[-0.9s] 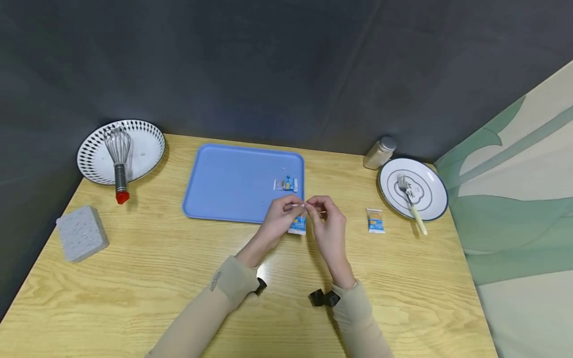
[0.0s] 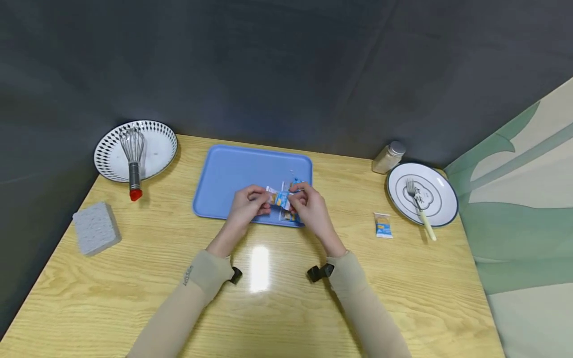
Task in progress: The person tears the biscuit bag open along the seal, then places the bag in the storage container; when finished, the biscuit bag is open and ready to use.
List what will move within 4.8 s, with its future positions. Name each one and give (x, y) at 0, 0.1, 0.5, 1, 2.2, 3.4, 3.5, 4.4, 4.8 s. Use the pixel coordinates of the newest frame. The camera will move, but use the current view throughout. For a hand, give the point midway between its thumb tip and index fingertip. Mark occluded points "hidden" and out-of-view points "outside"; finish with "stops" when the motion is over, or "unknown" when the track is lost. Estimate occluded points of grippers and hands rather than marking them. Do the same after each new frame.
small blue and clear biscuit packet: (278, 198) (275, 195) (268, 185) stops
small blue and clear biscuit packet: (383, 226) (383, 226) (383, 226) (383, 226) (383, 226) (383, 225) (381, 225) (369, 225) (370, 224)
left hand: (277, 194) (272, 191) (265, 185) (262, 183) (291, 188) (350, 216) (353, 219) (365, 223) (365, 224)
right hand: (295, 195) (291, 192) (286, 182) (282, 181) (337, 188) (397, 223) (394, 223) (385, 229) (386, 229)

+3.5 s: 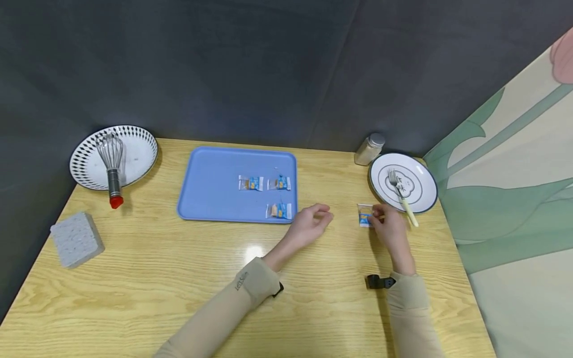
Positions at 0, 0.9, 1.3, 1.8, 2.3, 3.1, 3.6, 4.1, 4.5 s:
small blue and clear biscuit packet: (365, 216) (355, 216) (355, 216) (340, 219) (312, 220) (296, 219) (291, 214) stops
left hand: (337, 212) (350, 216) (350, 216) (341, 210) (321, 208) (307, 207) (308, 204) (305, 201) (304, 199)
right hand: (377, 213) (369, 220) (370, 220) (355, 222) (327, 224) (313, 211) (309, 208) (306, 202) (305, 202)

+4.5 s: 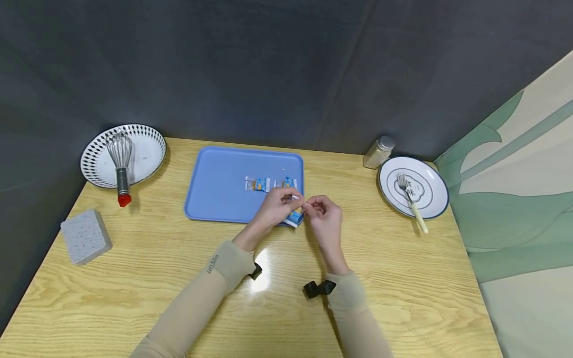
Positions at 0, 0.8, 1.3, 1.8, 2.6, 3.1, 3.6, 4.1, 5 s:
small blue and clear biscuit packet: (295, 212) (295, 209) (297, 208) (296, 208) (293, 206) (289, 205) (289, 208) (274, 204) hidden
left hand: (311, 202) (307, 199) (308, 197) (307, 197) (304, 197) (301, 194) (300, 195) (275, 195) unknown
right hand: (312, 204) (311, 203) (310, 204) (307, 207) (303, 215) (297, 220) (305, 200) (293, 197) unknown

